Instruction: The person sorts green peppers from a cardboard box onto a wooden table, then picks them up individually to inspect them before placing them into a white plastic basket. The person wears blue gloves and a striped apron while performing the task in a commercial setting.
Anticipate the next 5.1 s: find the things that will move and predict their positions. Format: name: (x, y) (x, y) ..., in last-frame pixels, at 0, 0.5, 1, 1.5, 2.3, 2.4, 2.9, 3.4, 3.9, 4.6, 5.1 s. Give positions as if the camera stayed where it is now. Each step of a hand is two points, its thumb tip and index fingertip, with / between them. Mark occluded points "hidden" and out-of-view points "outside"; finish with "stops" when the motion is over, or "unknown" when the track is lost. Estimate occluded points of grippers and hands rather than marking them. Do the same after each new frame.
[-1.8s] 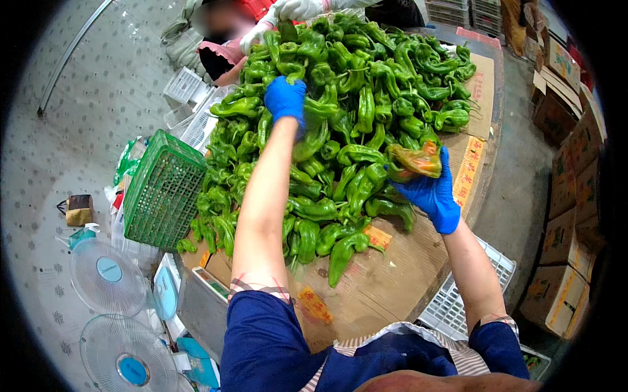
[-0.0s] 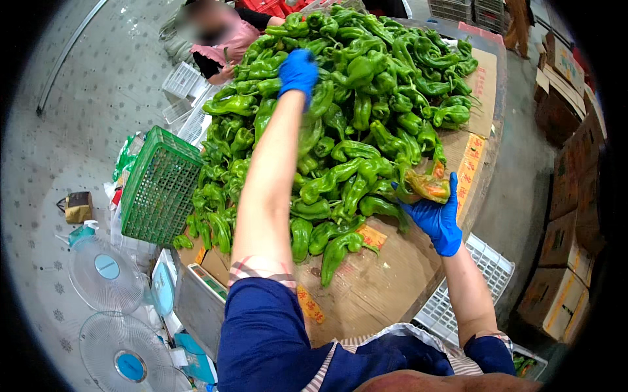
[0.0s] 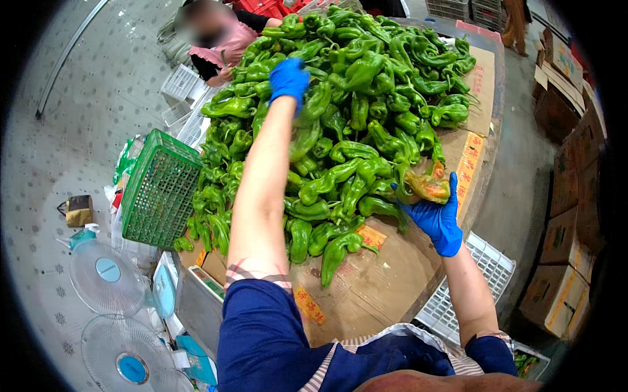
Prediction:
bunch of orange-green peppers: (425, 187) (433, 194) (430, 193) (430, 202) (515, 353) (519, 375) hidden hidden hidden hidden hidden
yellowish green pepper: hidden (307, 76) (283, 70) (400, 142) hidden hidden hidden hidden hidden hidden hidden
small curled green peppers: hidden hidden hidden hidden hidden hidden hidden hidden (438, 192) (514, 349) (510, 375)
left hand: (310, 71)/(304, 62) (302, 82)/(296, 78) (280, 67)/(276, 66) (391, 135)/(396, 125) (464, 275)/(473, 258) (449, 274)/(455, 257) (404, 290)/(407, 272) (397, 188)/(399, 168) (447, 208)/(439, 174) (501, 317)/(513, 285) (440, 310)/(451, 293)
right hand: (454, 172)/(415, 165) (465, 179)/(423, 173) (461, 177)/(419, 173) (463, 192)/(424, 182) (525, 363)/(526, 344) (521, 384)/(526, 368) (508, 322)/(498, 317) (477, 296)/(469, 289) (480, 290)/(488, 270) (521, 355)/(525, 341) (515, 381)/(517, 370)

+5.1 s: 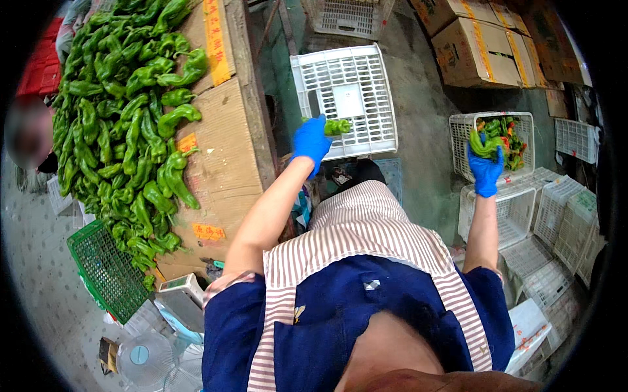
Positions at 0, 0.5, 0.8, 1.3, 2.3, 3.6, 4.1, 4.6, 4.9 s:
large white plastic basket: (348, 16) (348, 16) (348, 16) (348, 16) outside hidden hidden outside (341, 29)
bent green pepper: (336, 127) (346, 103) (318, 94) (282, 125) (179, 113) stops
left hand: (327, 138)/(322, 117) (333, 94)/(336, 92) (293, 80)/(305, 79) (218, 158)/(235, 123) (211, 99)/(181, 95) (241, 112)/(217, 109) (249, 115)/(226, 113) (297, 122)/(295, 97) (299, 173)/(291, 150)
right hand: (499, 148)/(489, 136) (516, 143)/(507, 138) (356, 108)/(350, 85) (286, 180)/(274, 137) outside unknown

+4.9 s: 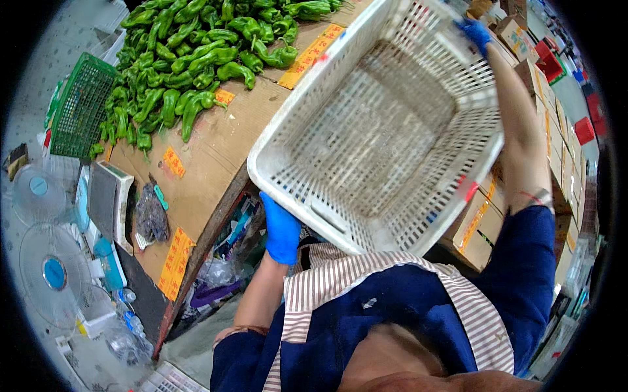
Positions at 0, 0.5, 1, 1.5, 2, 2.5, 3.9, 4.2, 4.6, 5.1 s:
large white plastic basket: (383, 127) (384, 130) (375, 134) (395, 107) (391, 105) (386, 99) stops
curved green pepper: hidden (274, 57) (274, 57) (274, 57) (295, 49) (283, 37) hidden hidden (337, 79) (337, 79)
stubby green pepper: hidden hidden hidden hidden hidden hidden (267, 47) (270, 57) (293, 55) (373, 59)
left hand: (270, 184)/(279, 167) (309, 174)/(307, 144) (303, 197)/(299, 187) (312, 109)/(314, 89) (293, 41)/(295, 38) (257, 30)/(264, 26) (253, 31)/(276, 41) (254, 42)/(279, 54) (267, 66)/(274, 73) (206, 63)/(201, 48)
right hand: (452, 28)/(457, 23) (363, 210)/(376, 187) (349, 231)/(354, 227) (360, 194)/(371, 183) (307, 166)/(301, 139) (284, 52)/(295, 42) (283, 48)/(257, 55) (282, 52)/(257, 61) (307, 54)/(284, 60) (335, 78)/(323, 80)

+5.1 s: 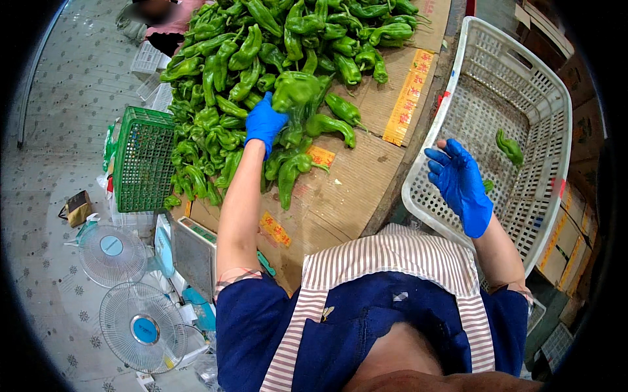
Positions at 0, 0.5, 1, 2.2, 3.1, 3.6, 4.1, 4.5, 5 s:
handful of green peppers: (297, 93) (333, 87) (461, 160) hidden hidden hidden hidden hidden hidden
plump green pepper: hidden hidden (332, 125) (466, 157) (467, 162) hidden hidden hidden hidden
handful of green peppers: hidden hidden (303, 83) (298, 110) (473, 191) hidden hidden hidden hidden
handful of long green peppers: hidden hidden hidden hidden (302, 104) (312, 88) (269, 118) (406, 101) (487, 178)
left hand: (287, 116)/(275, 97) (343, 104)/(353, 99) (292, 87)/(286, 70) (280, 97)/(295, 82) (380, 99)/(350, 64) (308, 98)/(284, 75) (242, 108)/(269, 82) (397, 86)/(401, 74) (259, 165)/(245, 155)
right hand: (454, 143)/(441, 143) (374, 180)/(364, 188) (369, 163)/(364, 169) (479, 130)/(462, 125) (509, 125)/(517, 115) (471, 118)/(471, 104) (423, 142)/(411, 140) (377, 185)/(365, 189) (328, 186)/(327, 164)

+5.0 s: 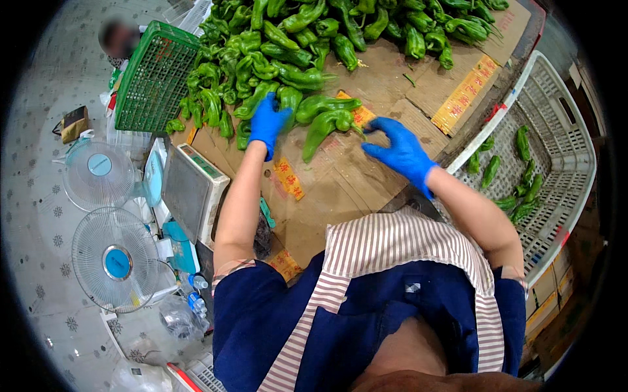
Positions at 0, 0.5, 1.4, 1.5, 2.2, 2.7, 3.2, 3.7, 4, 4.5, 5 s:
handful of green peppers: (275, 102) (258, 111) hidden hidden hidden hidden hidden hidden hidden hidden hidden
pair of green peppers: (327, 120) (316, 125) (499, 207) (499, 207) hidden hidden hidden hidden hidden hidden hidden
handful of twisted green peppers: hidden hidden (267, 102) (264, 101) (259, 117) (282, 99) (507, 177) hidden hidden hidden hidden
long dark green pepper: hidden hidden hidden hidden (313, 95) (527, 127) hidden hidden hidden hidden hidden
handful of green peppers: hidden hidden hidden hidden hidden hidden hidden (212, 102) (222, 104) (246, 108) (255, 117)
pair of large green peppers: hidden hidden hidden hidden hidden hidden hidden hidden (275, 89) (264, 88) (331, 56)
left hand: (291, 105)/(277, 91) (242, 118)/(257, 106) (269, 121)/(254, 93) (268, 125)/(253, 99) (271, 139)/(263, 122) (262, 129)/(290, 96) (474, 153)/(478, 102) (230, 116)/(205, 106) (238, 112)/(224, 104) (259, 117)/(248, 105) (256, 132)/(255, 110)
right hand: (367, 148)/(372, 125) (332, 132)/(317, 95) (538, 149)/(549, 132) (521, 136)/(530, 116) (327, 90)/(321, 90) (544, 154)/(533, 142) (578, 204)/(581, 195) (515, 98)/(510, 85) (351, 72)/(352, 69) (267, 102)/(261, 76) (358, 56)/(333, 61)

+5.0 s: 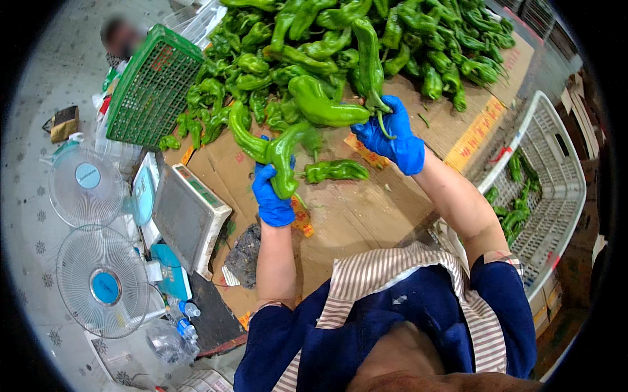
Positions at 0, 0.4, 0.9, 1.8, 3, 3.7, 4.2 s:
handful of green peppers: (270, 149) (457, 156) hidden hidden hidden hidden hidden
pair of large green peppers: (348, 88) (530, 160) hidden hidden hidden hidden hidden
tapered green pepper: (336, 171) (336, 171) (336, 171) (339, 110) (535, 247) hidden hidden
long blemished green pepper: hidden hidden hidden (294, 71) (523, 196) (514, 356) hidden
left hand: (271, 166)/(269, 141) (451, 188)/(447, 142) (318, 138)/(291, 115) (291, 93)/(277, 84) (522, 202)/(525, 200) (509, 221)/(522, 214) (393, 162)/(398, 147)
right hand: (384, 96)/(358, 98) (550, 195)/(554, 174) (382, 201)/(377, 173) (329, 91)/(327, 77) (519, 251)/(515, 228) (517, 359)/(519, 353) (562, 227)/(563, 213)

